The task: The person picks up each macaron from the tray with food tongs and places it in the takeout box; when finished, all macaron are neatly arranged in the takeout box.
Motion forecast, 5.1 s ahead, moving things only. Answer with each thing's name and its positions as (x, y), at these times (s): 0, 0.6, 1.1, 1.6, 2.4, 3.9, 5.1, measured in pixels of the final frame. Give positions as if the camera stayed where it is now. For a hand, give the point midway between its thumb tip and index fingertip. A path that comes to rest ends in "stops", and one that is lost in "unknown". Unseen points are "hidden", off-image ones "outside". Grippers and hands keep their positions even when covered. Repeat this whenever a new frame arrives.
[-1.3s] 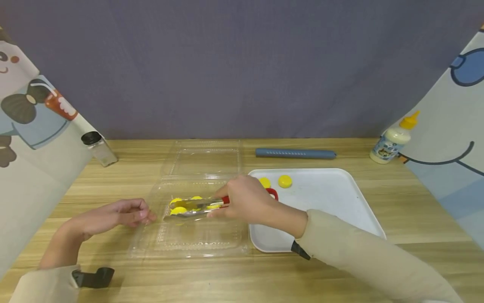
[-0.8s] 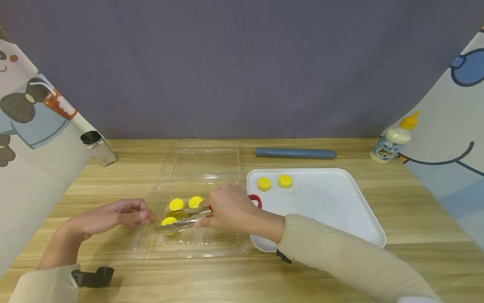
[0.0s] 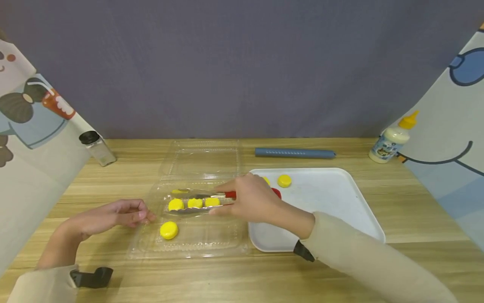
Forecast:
metal tongs with red handles: (224, 198) (266, 186) (300, 179) (319, 178) (322, 185) (278, 191) (223, 214)
yellow macaron: (284, 181) (284, 181) (284, 181) (284, 181) (286, 178) (234, 193) (192, 225)
right hand: (212, 204) (259, 190) (296, 180) (318, 180) (317, 187) (271, 197) (220, 219)

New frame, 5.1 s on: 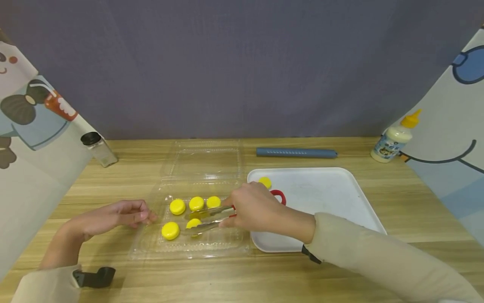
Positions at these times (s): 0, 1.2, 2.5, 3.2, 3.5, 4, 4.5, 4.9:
metal tongs with red handles: (225, 215) (283, 184) (302, 182) (301, 185) (303, 181) (301, 177) (278, 188) (260, 199)
yellow macaron: (265, 183) (265, 183) (265, 183) (265, 181) (267, 176) (259, 174) (234, 189) (220, 207)
right hand: (222, 219) (275, 187) (298, 185) (297, 188) (298, 184) (293, 180) (270, 192) (253, 206)

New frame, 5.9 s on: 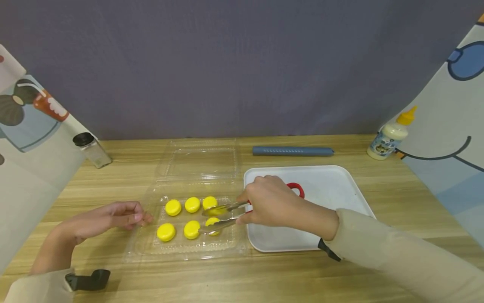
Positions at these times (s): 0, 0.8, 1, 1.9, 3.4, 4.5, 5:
metal tongs with red handles: (240, 210) (263, 194) (275, 192) (352, 178) (391, 205) stops
right hand: (240, 216) (254, 197) (265, 192) (347, 171) (390, 202) (342, 160) (281, 154)

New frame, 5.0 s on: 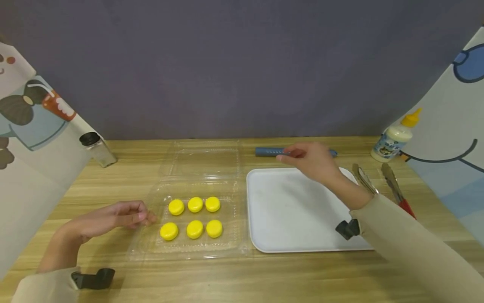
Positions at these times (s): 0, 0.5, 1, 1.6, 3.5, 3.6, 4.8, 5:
clear plastic hinged takeout box: (195, 203) (195, 203) (195, 203) (197, 193) (194, 208) (194, 208) (197, 202) (197, 201)
left hand: (145, 221) (143, 220) (142, 220) (146, 215) (142, 201) (147, 206) stops
right hand: (284, 156) (252, 156) (242, 162) (242, 150) (251, 210) (251, 213) (254, 237) (253, 233)

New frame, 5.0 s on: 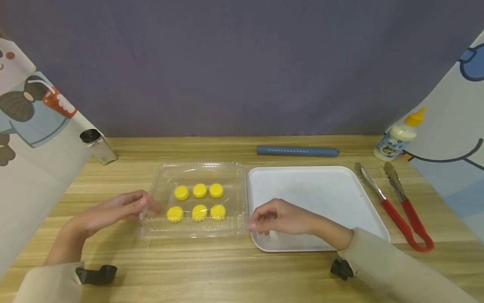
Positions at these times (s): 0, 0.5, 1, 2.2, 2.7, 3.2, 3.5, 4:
left hand: (150, 206) (142, 229) (141, 237) (143, 235) (135, 235) (137, 237) (140, 235) (141, 232)
right hand: (254, 232) (253, 233) (250, 236) (244, 235) (245, 236) (250, 234) (249, 239) (250, 235)

